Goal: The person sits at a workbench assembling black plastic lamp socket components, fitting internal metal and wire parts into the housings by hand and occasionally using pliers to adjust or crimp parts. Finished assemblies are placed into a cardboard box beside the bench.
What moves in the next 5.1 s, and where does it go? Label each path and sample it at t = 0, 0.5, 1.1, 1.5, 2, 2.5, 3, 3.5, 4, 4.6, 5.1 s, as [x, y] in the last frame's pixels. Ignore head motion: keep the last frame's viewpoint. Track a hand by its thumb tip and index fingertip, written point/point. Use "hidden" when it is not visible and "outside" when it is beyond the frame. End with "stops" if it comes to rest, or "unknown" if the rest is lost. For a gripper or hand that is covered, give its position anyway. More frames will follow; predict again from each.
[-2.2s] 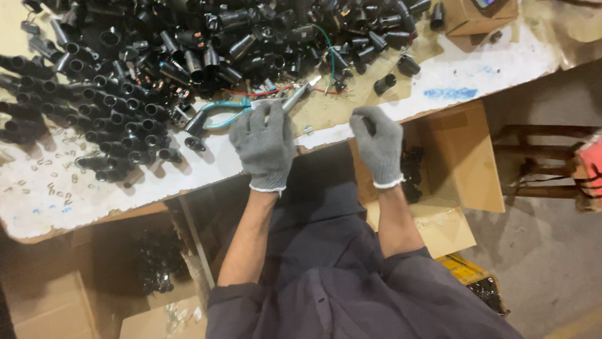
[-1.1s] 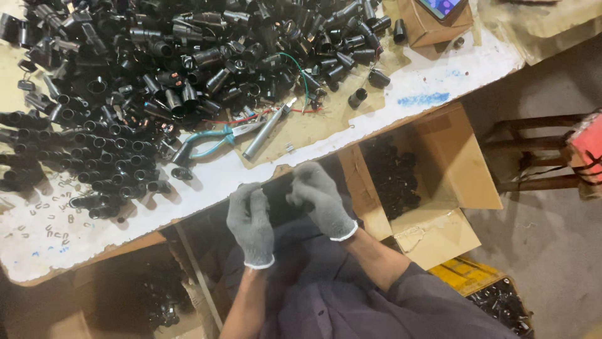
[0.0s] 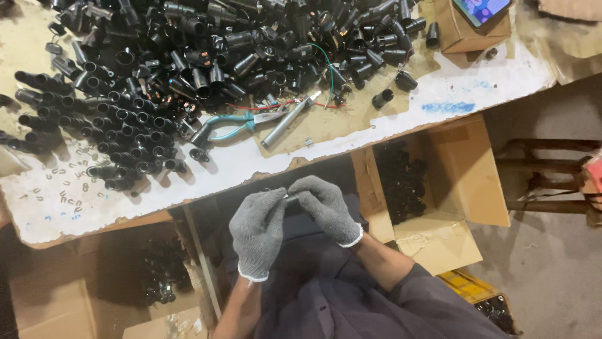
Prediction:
black plastic socket housing: [293, 197] [296, 197] [244, 196] [202, 195] [152, 194] [156, 177] stops
black plastic socket housing: [405, 81] [405, 81] [405, 81] [405, 81] [405, 81] [405, 81] [405, 81] [405, 78] [362, 123] [301, 188] [302, 197]
small metal contact: [309, 142] [309, 142] [309, 142] [309, 142] [309, 142] [300, 162] [291, 182] [260, 159] [282, 167] [298, 184] hidden
left hand: [281, 204]/[279, 193] [285, 203]/[282, 193] [293, 214]/[289, 198] [214, 197]/[206, 194] [164, 186]/[133, 184] [265, 188]/[257, 181] [285, 183]/[284, 171] [260, 162]/[256, 149] [274, 175]/[273, 160] [291, 190]/[290, 177] [291, 194]/[290, 181]
right hand: [300, 195]/[293, 190] [304, 191]/[295, 192] [300, 190]/[288, 198] [294, 190]/[276, 183] [318, 182]/[313, 175] [307, 142]/[307, 138] [309, 184]/[308, 174] [401, 85]/[401, 76] [335, 172]/[340, 156] [301, 194]/[310, 187] [300, 202]/[310, 200]

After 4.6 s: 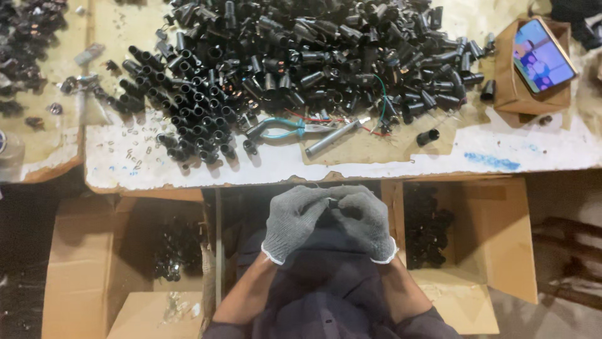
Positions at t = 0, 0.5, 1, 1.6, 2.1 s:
black plastic socket housing: [334, 203] [333, 212] [290, 195] [240, 177] [237, 181]
left hand: [324, 202]/[327, 190] [324, 206]/[326, 194] [321, 219]/[318, 201] [247, 168]/[231, 161] [250, 168]/[231, 162]
right hand: [331, 210]/[342, 204] [329, 217]/[339, 216] [312, 226]/[329, 214] [323, 211]/[332, 200] [341, 207]/[349, 201]

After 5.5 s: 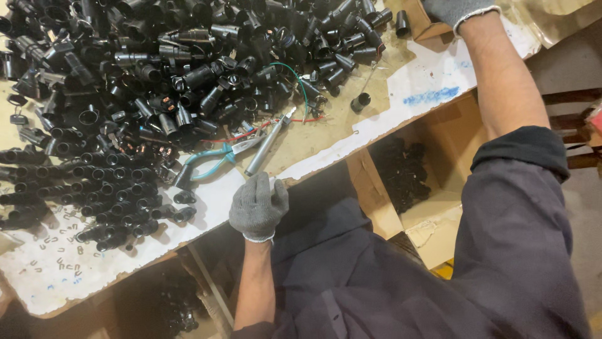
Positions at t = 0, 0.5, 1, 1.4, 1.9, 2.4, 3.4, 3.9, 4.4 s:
smartphone: hidden hidden outside [422, 1] [422, 1] [422, 1] [422, 1] hidden hidden
black plastic socket housing: hidden hidden hidden hidden hidden [284, 123] [329, 209] [323, 224] [332, 251]
left hand: [275, 178]/[263, 172] [276, 178]/[264, 173] [276, 174]/[264, 168] [273, 174]/[262, 167] [273, 172]/[261, 166] [271, 172]/[259, 167] [273, 187]/[263, 178] [317, 227]/[310, 206] [322, 244]/[314, 215]

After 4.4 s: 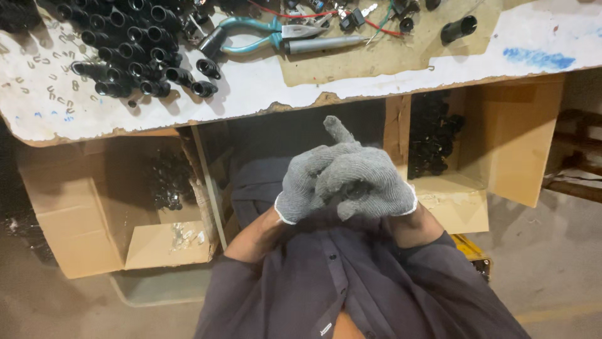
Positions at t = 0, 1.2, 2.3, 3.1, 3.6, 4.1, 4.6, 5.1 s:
black plastic socket housing: [356, 189] [352, 152] [329, 150] [345, 154] [383, 61] [383, 52] stops
thin metal strip: hidden hidden [303, 142] [331, 154] [291, 120] [347, 141] [355, 141] [338, 139]
left hand: [342, 178]/[346, 146] [332, 162]/[345, 165] [282, 128]/[303, 120] [318, 159]/[318, 155] [287, 135]/[293, 120] [333, 153]/[328, 140] [345, 146]/[342, 140] [353, 147]/[346, 137]
right hand: [337, 218]/[330, 190] [382, 141]/[351, 139] [318, 157]/[324, 133] [337, 154]/[339, 148] [365, 55]/[393, 41] [410, 81]/[400, 76] [404, 89]/[393, 91] [382, 99]/[372, 102]

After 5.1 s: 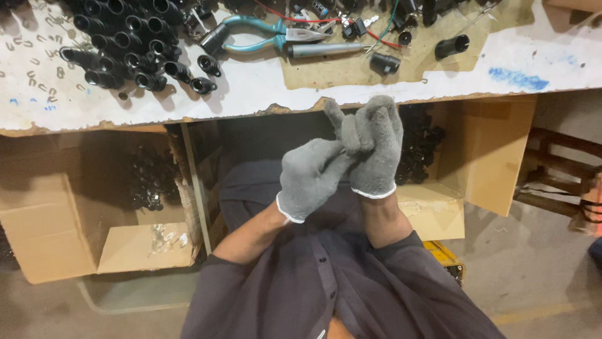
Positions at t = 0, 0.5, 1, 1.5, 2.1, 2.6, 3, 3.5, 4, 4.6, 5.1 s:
black plastic socket housing: hidden hidden hidden hidden [367, 132] [359, 159] [349, 158] [349, 151] [345, 161] [339, 200] [339, 202]
thin metal strip: [333, 144] [319, 141] [306, 139] [298, 144] [331, 141] [335, 159] [325, 159] hidden hidden hidden hidden
left hand: [348, 153]/[343, 143] [339, 154]/[329, 153] [316, 152]/[310, 147] [300, 150]/[296, 143] [325, 154]/[318, 143] [332, 168]/[326, 161] [327, 166]/[329, 156] [332, 164]/[330, 158] [329, 174]/[332, 149] [333, 191]/[330, 172] [333, 198]/[332, 180]
right hand: [381, 108]/[371, 110] [368, 119]/[363, 119] [392, 87]/[383, 79] [342, 78]/[364, 55] [364, 143]/[369, 119] [362, 166]/[353, 144] [346, 180]/[347, 144] [358, 167]/[342, 147] [328, 185]/[322, 162] [318, 226]/[315, 176] [322, 229]/[335, 161]

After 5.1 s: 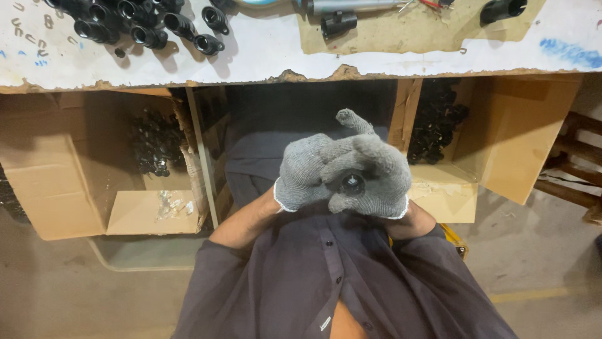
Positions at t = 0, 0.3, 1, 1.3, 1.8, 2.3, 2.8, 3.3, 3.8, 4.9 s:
black plastic socket housing: [353, 183] [356, 185] [358, 182] [437, 105] [373, 47] [386, 43] [337, 137] hidden hidden hidden
left hand: [345, 177]/[347, 157] [354, 191]/[358, 157] [352, 192]/[358, 162] [326, 138]/[320, 117] outside unknown
right hand: [333, 211]/[355, 139] [331, 212]/[369, 135] [320, 201]/[360, 136] [423, 107]/[430, 77] [347, 26]/[359, 30] [361, 22]/[373, 13] [324, 142]/[329, 113] [321, 153]/[318, 114] [320, 159]/[313, 111] [437, 118]/[431, 113]

